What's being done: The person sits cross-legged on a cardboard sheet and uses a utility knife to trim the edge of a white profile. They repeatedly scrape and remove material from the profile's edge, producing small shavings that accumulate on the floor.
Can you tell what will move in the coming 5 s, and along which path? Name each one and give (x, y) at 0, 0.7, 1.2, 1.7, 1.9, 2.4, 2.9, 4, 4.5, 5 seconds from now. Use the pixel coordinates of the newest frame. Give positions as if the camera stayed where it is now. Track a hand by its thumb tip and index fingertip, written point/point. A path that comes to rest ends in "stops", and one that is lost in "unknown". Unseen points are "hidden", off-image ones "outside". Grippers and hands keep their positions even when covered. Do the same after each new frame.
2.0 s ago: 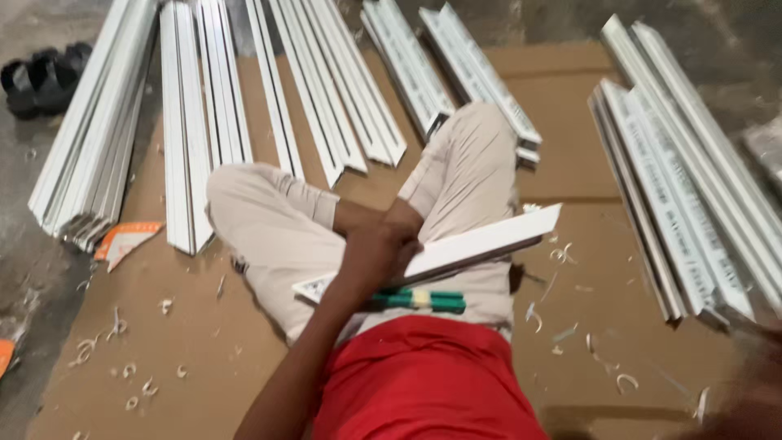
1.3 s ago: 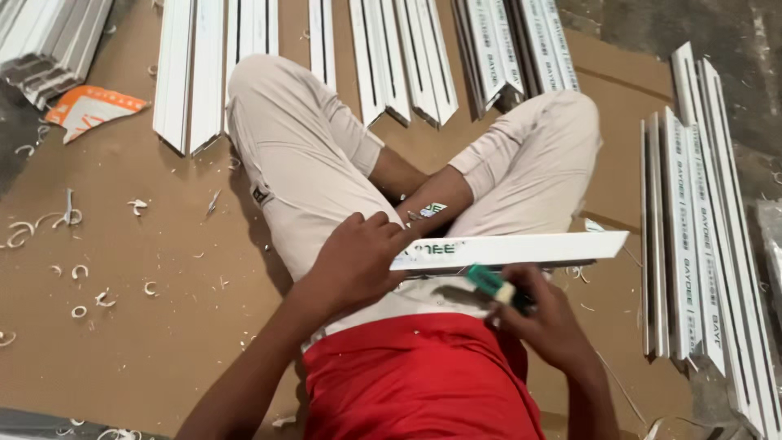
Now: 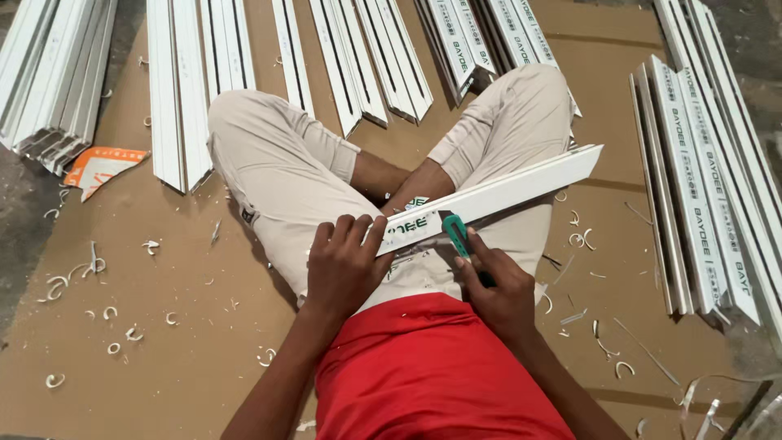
green utility knife: (464, 247) (467, 246) (461, 241) (462, 243) (462, 242) (458, 243) (487, 243) (478, 248) (477, 247) (465, 249)
left hand: (389, 253)/(380, 217) (389, 251)/(380, 218) (390, 253)/(380, 217) (389, 252)/(381, 216) (390, 252)/(382, 216) (389, 251)/(380, 217) (435, 231)/(415, 206) (444, 207)/(436, 205) (437, 205)/(429, 204) (430, 250)/(423, 206)
right hand: (458, 261)/(469, 225) (460, 259)/(470, 224) (458, 259)/(468, 225) (459, 259)/(469, 224) (457, 260)/(467, 226) (459, 260)/(468, 226) (476, 255)/(495, 225) (470, 262)/(485, 230) (468, 264)/(484, 231) (463, 267)/(474, 235)

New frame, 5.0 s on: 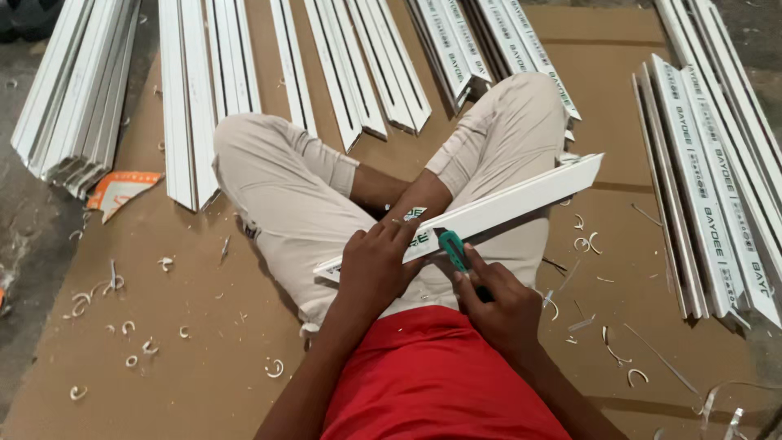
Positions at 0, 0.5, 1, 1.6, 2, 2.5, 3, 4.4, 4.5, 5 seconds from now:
green utility knife: (459, 259) (461, 259) (479, 257) (463, 263) (456, 267) (454, 267) (455, 266) (480, 265) (476, 267) (459, 269)
left hand: (425, 261)/(416, 217) (425, 263)/(422, 215) (425, 257)/(428, 227) (425, 263)/(418, 227) (416, 264)/(399, 208) (417, 263)/(399, 209) (418, 263)/(401, 209) (419, 229)/(409, 204) (407, 228)/(400, 204) (415, 272)/(393, 209)
right hand: (458, 277)/(466, 245) (462, 279)/(472, 246) (471, 275)/(484, 242) (462, 283)/(472, 250) (455, 284)/(462, 252) (456, 285)/(459, 253) (455, 287)/(459, 254) (477, 281)/(490, 248) (475, 284)/(487, 250) (461, 292)/(465, 259)

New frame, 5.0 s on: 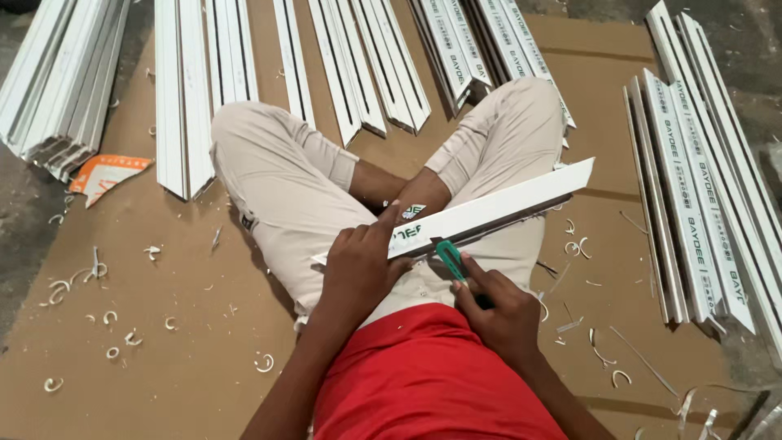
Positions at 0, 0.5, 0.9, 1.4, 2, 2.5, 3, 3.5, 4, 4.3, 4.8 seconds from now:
left hand: (413, 268)/(395, 204) (409, 268)/(391, 204) (408, 265)/(391, 202) (410, 266)/(391, 202) (405, 264)/(395, 205) (404, 263)/(395, 205) (410, 259)/(397, 201) (415, 240)/(393, 196) (404, 247)/(394, 204) stops

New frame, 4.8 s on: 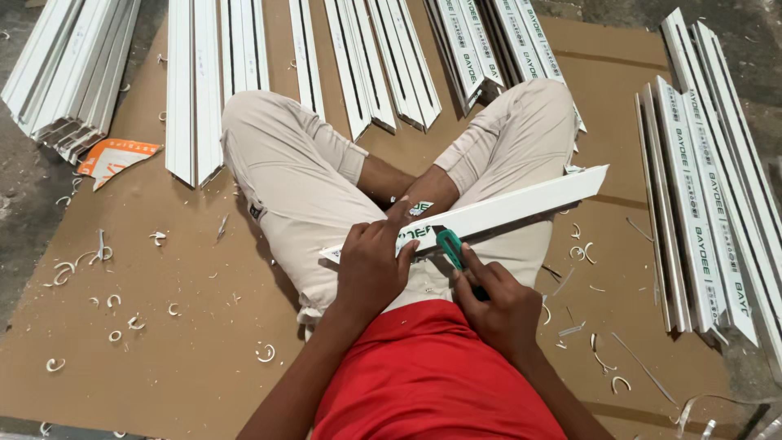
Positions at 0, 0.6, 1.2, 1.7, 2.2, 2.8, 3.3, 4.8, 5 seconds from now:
green utility knife: (456, 255) (477, 258) (469, 260) (475, 260) (479, 258) (483, 258) (479, 257) (467, 266) (460, 264)
left hand: (414, 242)/(403, 199) (430, 228)/(405, 191) (423, 224)/(408, 189) (426, 215)/(409, 190) (424, 226)/(409, 190) (435, 219)/(403, 191) (426, 217)/(400, 186) (398, 260)/(389, 228) (398, 253)/(386, 227)
right hand: (456, 276)/(461, 246) (471, 273)/(484, 242) (467, 275)/(478, 244) (471, 275)/(485, 243) (474, 274)/(489, 244) (477, 275)/(491, 244) (476, 275)/(491, 243) (464, 282)/(474, 249) (459, 283)/(468, 253)

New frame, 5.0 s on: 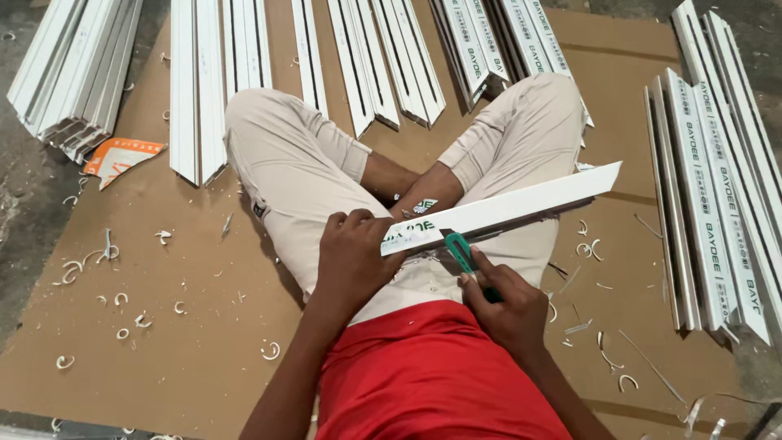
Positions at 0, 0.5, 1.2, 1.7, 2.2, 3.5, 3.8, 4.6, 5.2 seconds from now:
green utility knife: (467, 262) (452, 273) (456, 268) (456, 269) (457, 268) (458, 266) (454, 270) (475, 261) (465, 260)
left hand: (403, 250)/(392, 223) (404, 251)/(392, 222) (403, 252)/(392, 222) (403, 254)/(392, 224) (401, 254)/(391, 223) (400, 254)/(391, 224) (403, 256)/(392, 223) (426, 241)/(421, 222) (412, 258)/(413, 211)

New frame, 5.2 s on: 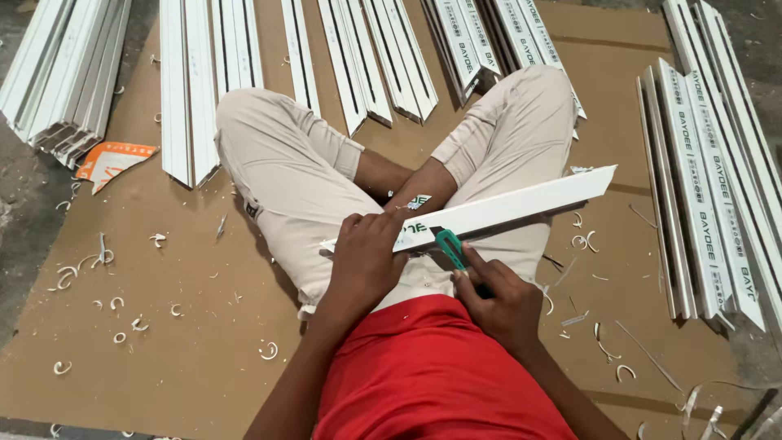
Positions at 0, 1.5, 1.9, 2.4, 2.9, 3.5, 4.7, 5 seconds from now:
green utility knife: (457, 255) (475, 259) (477, 254) (470, 258) (459, 253) (450, 256) (448, 257) (454, 253)
left hand: (405, 255)/(405, 208) (418, 255)/(409, 212) (439, 228)/(419, 225) (423, 231)/(421, 227) (417, 244)/(414, 211) (423, 259)/(414, 211) stops
right hand: (457, 277)/(465, 245) (468, 274)/(481, 243) (474, 273)/(487, 240) (467, 276)/(476, 243) (462, 273)/(466, 242) (452, 276)/(455, 244) stops

